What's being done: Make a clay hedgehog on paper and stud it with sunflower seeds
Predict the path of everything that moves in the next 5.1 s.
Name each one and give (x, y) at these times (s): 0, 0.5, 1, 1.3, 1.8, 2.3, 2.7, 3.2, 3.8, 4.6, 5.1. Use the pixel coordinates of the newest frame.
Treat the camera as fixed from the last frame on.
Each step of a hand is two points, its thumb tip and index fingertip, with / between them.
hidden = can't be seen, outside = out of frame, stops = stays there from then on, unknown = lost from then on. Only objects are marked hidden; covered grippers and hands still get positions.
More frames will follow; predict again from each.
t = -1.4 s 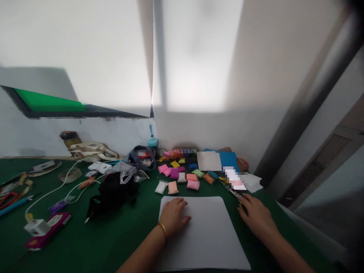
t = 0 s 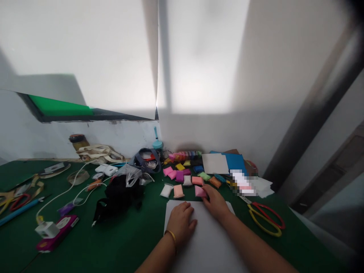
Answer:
clear packet of orange-brown clay: (216, 183) (216, 183) (216, 183) (216, 183) (211, 183) (202, 209) (204, 215) (201, 212) (203, 209) (200, 209) (204, 210)
left hand: (195, 222)/(195, 210) (195, 206)/(192, 197) (193, 201)/(190, 195) (192, 206)/(191, 201) (192, 207)/(192, 203) (197, 203)/(198, 203) (200, 219)/(200, 223) (205, 215)/(201, 222) (202, 213)/(203, 221) (197, 211)/(200, 219) (197, 212)/(192, 211)
right hand: (205, 197)/(202, 188) (202, 198)/(201, 189) (202, 202)/(200, 189) (208, 190)/(207, 183) (210, 184)/(208, 183) (204, 213)/(198, 207) (207, 215)/(202, 204) (201, 222)/(204, 219) (205, 217)/(203, 220) (210, 214)/(211, 218) (206, 216)/(204, 204)

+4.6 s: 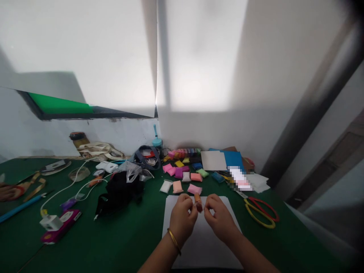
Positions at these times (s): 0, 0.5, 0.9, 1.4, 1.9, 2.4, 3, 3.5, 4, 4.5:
left hand: (195, 206)/(198, 212) (196, 206)/(190, 205) (197, 204)/(199, 206) (200, 206)/(200, 211) (199, 207)/(200, 205) (200, 208)/(199, 206) (197, 206)/(198, 207) (199, 207)/(201, 206) (200, 207)/(201, 211) (198, 205)/(198, 210)
right hand: (207, 208)/(208, 212) (204, 211)/(202, 199) (204, 210)/(201, 202) (203, 212)/(197, 204) (203, 212)/(198, 204) (203, 209)/(199, 207) (204, 214)/(200, 199) (203, 209)/(198, 203) (206, 208)/(205, 214) (203, 212)/(203, 214)

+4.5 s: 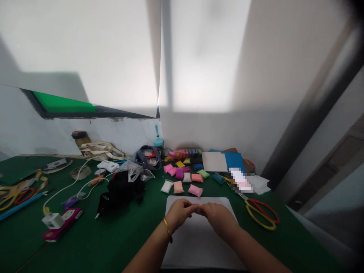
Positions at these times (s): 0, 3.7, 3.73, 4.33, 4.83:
clear packet of orange-brown clay: (198, 209) (214, 190) stops
right hand: (204, 213)/(203, 214) (189, 229)/(185, 197) (188, 232)/(184, 198) (188, 243)/(182, 205) (209, 225)/(195, 191)

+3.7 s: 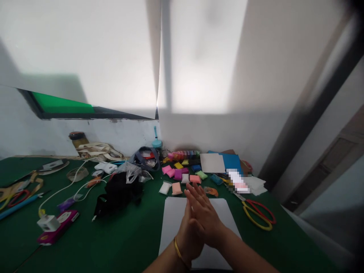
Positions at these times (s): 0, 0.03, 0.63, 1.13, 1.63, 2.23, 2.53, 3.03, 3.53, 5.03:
orange-brown clay lump: hidden hidden hidden hidden (192, 214) (195, 212) (198, 210) (199, 212) (199, 216) (197, 214)
right hand: (186, 230)/(182, 198) (185, 233)/(182, 199) (186, 244)/(179, 206) (206, 226)/(193, 192) (191, 220)/(190, 208) (199, 214)/(195, 201) (198, 215)/(195, 212) (198, 217)/(199, 218) (197, 218)/(197, 221) (199, 216)/(196, 215)

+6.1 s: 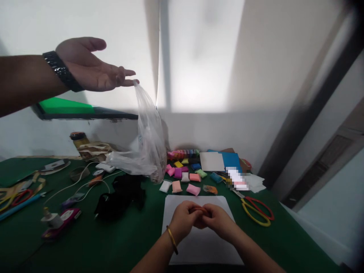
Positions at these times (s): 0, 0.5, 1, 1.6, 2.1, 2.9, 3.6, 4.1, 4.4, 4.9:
left hand: (202, 212)/(202, 209) (199, 204)/(199, 210) (197, 200)/(198, 201) (197, 202)/(200, 203) (197, 199)/(198, 201) (198, 204)/(201, 202) (190, 197)/(197, 194) (187, 198)/(194, 194) (191, 200)/(198, 199) (200, 207)/(199, 201)
right hand: (199, 216)/(201, 218) (201, 215)/(203, 217) (199, 215)/(196, 205) (200, 217)/(197, 211) (202, 213)/(200, 212) (202, 210)/(199, 208) (199, 216)/(196, 211) (199, 213)/(197, 215) (202, 211)/(202, 212) (202, 210)/(201, 208)

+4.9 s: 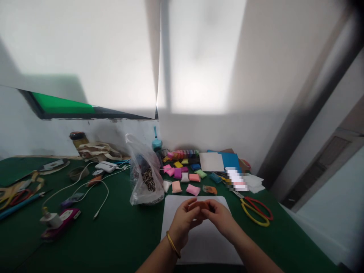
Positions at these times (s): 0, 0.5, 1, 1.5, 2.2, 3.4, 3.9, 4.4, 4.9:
orange-brown clay lump: (200, 209) (198, 211) (198, 210) (200, 219) (200, 210) (198, 211) (200, 210) (200, 205) (199, 213)
left hand: (199, 207)/(199, 201) (200, 207)/(198, 204) (201, 203)/(203, 203) (208, 210)/(205, 215) (203, 211)/(201, 209) (204, 207)/(199, 205) (202, 204)/(199, 202) (206, 211)/(200, 203) (202, 205)/(203, 206)
right hand: (202, 210)/(201, 208) (204, 208)/(203, 208) (216, 210)/(204, 195) (209, 204)/(201, 197) (204, 204)/(201, 205) (203, 206)/(201, 208) (203, 209)/(202, 210) (203, 209)/(202, 201) (203, 212)/(200, 208)

